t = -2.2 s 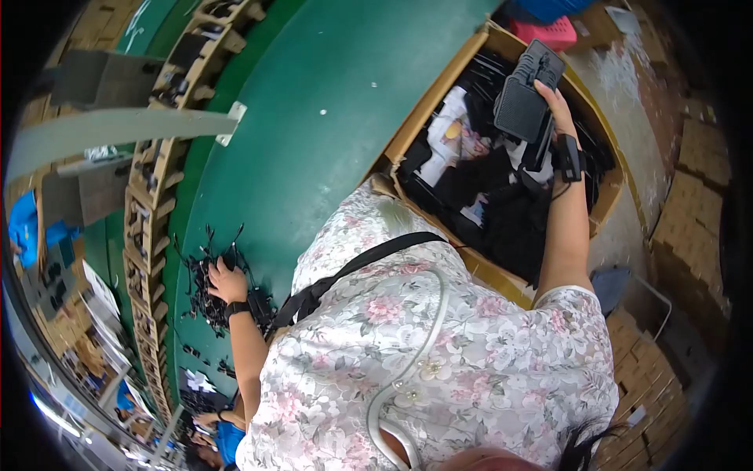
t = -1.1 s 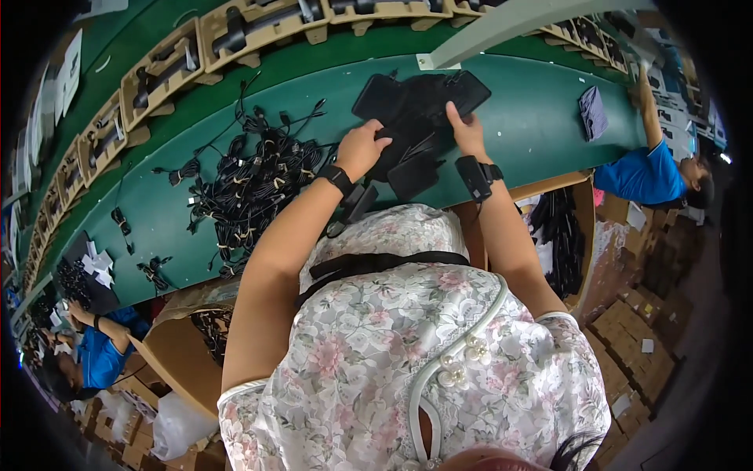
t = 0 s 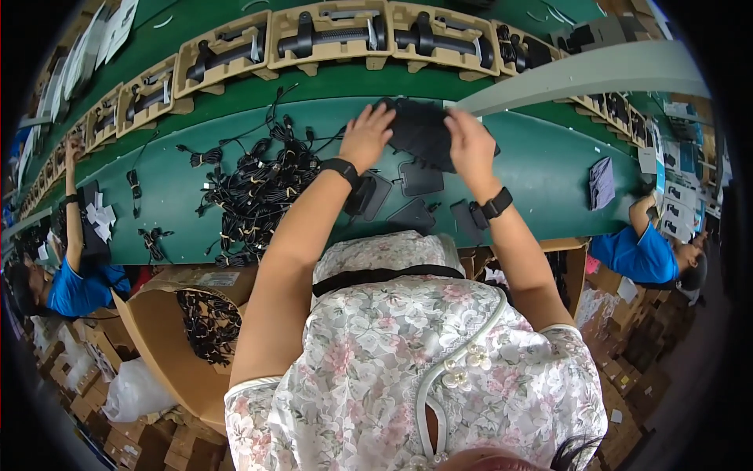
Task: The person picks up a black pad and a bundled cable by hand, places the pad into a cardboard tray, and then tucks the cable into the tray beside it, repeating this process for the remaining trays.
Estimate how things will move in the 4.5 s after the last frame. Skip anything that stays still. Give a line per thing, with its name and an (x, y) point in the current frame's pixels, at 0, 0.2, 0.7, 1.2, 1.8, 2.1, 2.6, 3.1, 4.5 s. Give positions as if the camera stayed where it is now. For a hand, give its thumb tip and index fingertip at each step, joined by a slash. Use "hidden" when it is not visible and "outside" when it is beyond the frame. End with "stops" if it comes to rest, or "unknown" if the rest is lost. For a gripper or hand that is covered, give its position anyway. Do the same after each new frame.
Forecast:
black square pad: (442, 125) (464, 36) (482, 21) (492, 31) (477, 30) (476, 40) stops
bundled black cable: hidden hidden hidden hidden hidden (277, 162) (264, 187) (316, 181) (469, 36)
left hand: (386, 134)/(392, 113) (391, 157)/(400, 136) (321, 152)/(315, 126) (247, 147)/(236, 130) (237, 150)/(232, 141) (263, 173)/(260, 168) (258, 211)/(226, 190) (286, 193)/(313, 179) (229, 169)/(223, 158)
right hand: (444, 127)/(445, 111) (477, 45)/(481, 41) (496, 26)/(505, 21) (509, 38)/(508, 34) (486, 37)/(495, 32) (296, 149)/(279, 149) (272, 190)/(267, 174) (324, 186)/(320, 170) (479, 30)/(485, 33)

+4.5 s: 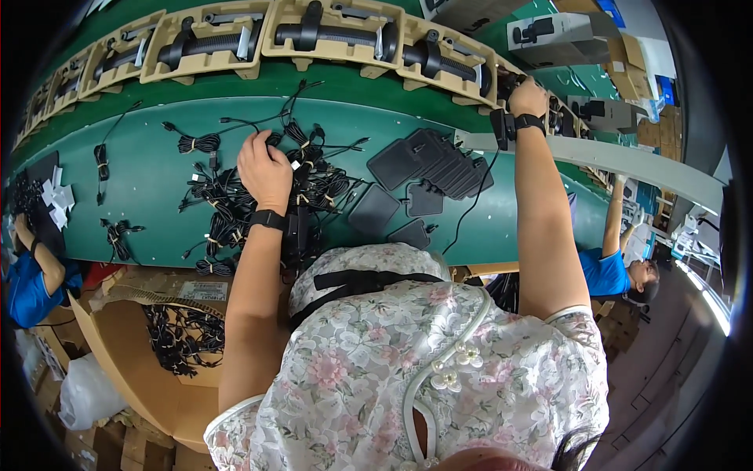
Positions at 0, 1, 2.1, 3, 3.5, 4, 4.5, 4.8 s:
black square pad: (393, 165) (393, 165) (365, 159) (487, 69) (496, 65) (487, 70) stops
bundled black cable: (511, 86) (493, 61) (473, 68) hidden hidden hidden hidden hidden
bundled black cable: hidden hidden hidden hidden hidden hidden (299, 173) (283, 172)
left hand: (270, 146)/(267, 132) (250, 131)/(256, 120) (251, 138)/(256, 132) (251, 134)/(256, 128) (250, 133)/(257, 127) (251, 138)/(256, 133) (234, 155)/(233, 141) (240, 157)/(237, 144)
right hand: (521, 84)/(523, 87) (494, 58)/(498, 56) (372, 170)/(354, 139) (501, 49)/(497, 41) (503, 54)/(502, 45) (478, 70)/(482, 63) (307, 142)/(296, 131) (293, 170)/(284, 158)

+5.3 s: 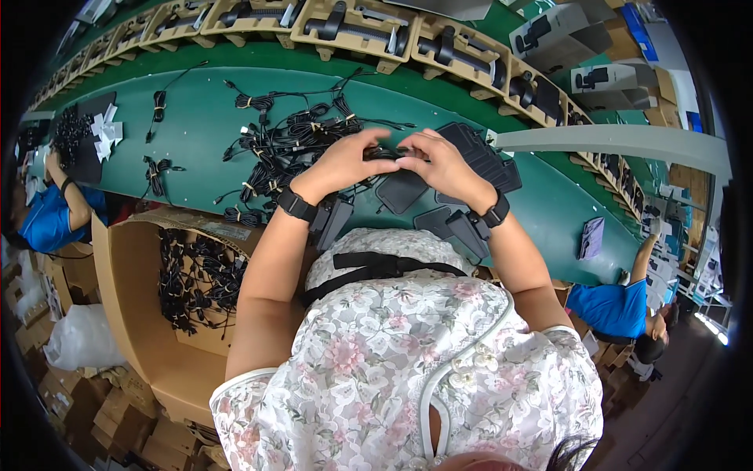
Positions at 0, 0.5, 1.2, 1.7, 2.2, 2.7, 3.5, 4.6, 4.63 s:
bundled black cable: (388, 153) (445, 128) (486, 147) (487, 158) (522, 159) (513, 164) (599, 151) (559, 91) (559, 92)
left hand: (392, 154)/(389, 136) (430, 150)/(426, 131) (407, 176)/(402, 172) (477, 150)/(480, 149) (437, 150)/(445, 130) (495, 164)/(495, 153) (466, 145)/(462, 128) (474, 46)/(482, 35) (463, 67)/(470, 53)
right hand: (405, 159)/(403, 149) (457, 127)/(450, 115) (502, 153)/(501, 138) (501, 159)/(503, 148) (541, 156)/(529, 144) (523, 171)/(515, 155) (593, 157)/(596, 148) (554, 89)/(564, 94) (555, 88)/(563, 93)

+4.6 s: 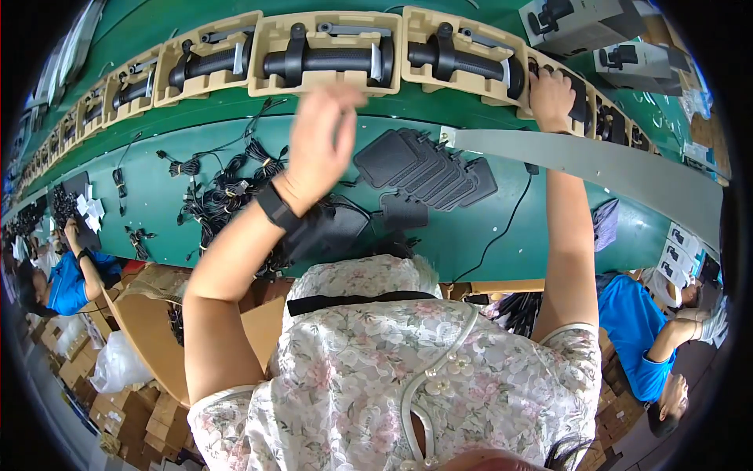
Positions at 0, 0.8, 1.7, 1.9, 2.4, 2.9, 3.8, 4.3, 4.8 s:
black square pad: (384, 159) (348, 134) (498, 70) (522, 36) (503, 62) (545, 55) stops
bundled black cable: hidden hidden hidden hidden (287, 209) (252, 218) (223, 321) (295, 320) (490, 54)
left hand: (351, 112)/(353, 93) (329, 148)/(329, 135) (470, 66)/(485, 85) (414, 103)/(418, 113) (281, 190)/(276, 183) (285, 203)/(272, 195) (300, 249)/(306, 255) (289, 211)/(293, 199) (309, 192)/(310, 184)
right hand: (529, 72)/(542, 76) (517, 90)/(519, 68) (495, 58)/(481, 49) (528, 46)/(527, 50) (508, 65)/(528, 68) (482, 176)/(482, 176) (299, 229)/(304, 191) (435, 189)/(445, 172) (512, 61)/(512, 60)

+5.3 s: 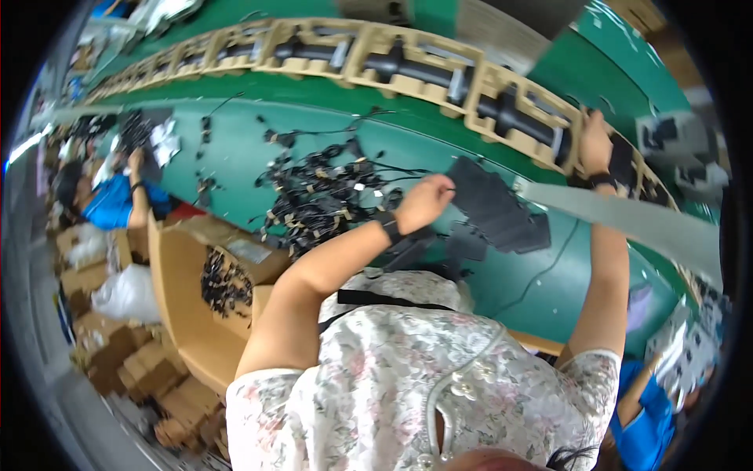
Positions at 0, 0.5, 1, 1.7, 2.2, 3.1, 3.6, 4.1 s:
black square pad: (467, 183) (467, 183) (461, 177) (519, 147) (564, 125) stops
bundled black cable: (587, 120) (588, 126) (598, 145) (598, 145) (598, 145) hidden hidden hidden
bundled black cable: hidden hidden hidden hidden (376, 199) (379, 181) (408, 197) (417, 216)
left hand: (451, 196)/(450, 189) (446, 190)/(443, 177) (461, 186)/(443, 162) (448, 201)/(442, 195) (375, 203)/(373, 192) (382, 186)/(382, 171) (404, 201)/(422, 194) (434, 238)/(427, 209)
right hand: (588, 121)/(595, 117) (587, 126)/(588, 117) (587, 217)/(595, 209) (603, 204)/(602, 203) (572, 129)/(579, 127) (449, 219)/(449, 199) (437, 191)/(424, 189) (421, 213)/(429, 177)

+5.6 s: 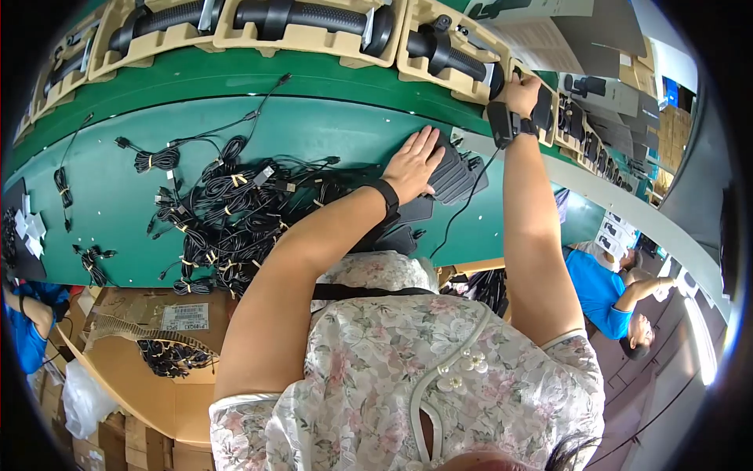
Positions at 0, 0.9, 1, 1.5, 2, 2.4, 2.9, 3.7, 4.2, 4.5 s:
black square pad: (426, 155) (415, 133) (419, 133) (500, 199) (530, 78) (511, 70) (503, 72) stops
bundled black cable: (513, 82) (529, 97) (534, 104) (534, 104) hidden hidden hidden hidden hidden hidden
bundled black cable: hidden hidden hidden hidden hidden (348, 187) (322, 185) (379, 207) (465, 200) (446, 209)
left hand: (429, 190)/(441, 149) (393, 146)/(401, 140) (393, 146)/(404, 143) (459, 216)/(455, 217) (412, 183)/(405, 174) (333, 171)/(327, 163) (327, 210)/(318, 202) (373, 250)/(365, 225) (385, 253)/(359, 183) (391, 240)/(388, 232)
right hand: (514, 72)/(522, 77) (504, 89)/(517, 75) (495, 103)/(510, 80) (502, 205)/(501, 207) (528, 85)/(529, 93) (517, 70)/(524, 72) (499, 190)/(493, 190) (399, 223)/(398, 221) (474, 208)/(456, 202) (454, 216)/(443, 202)

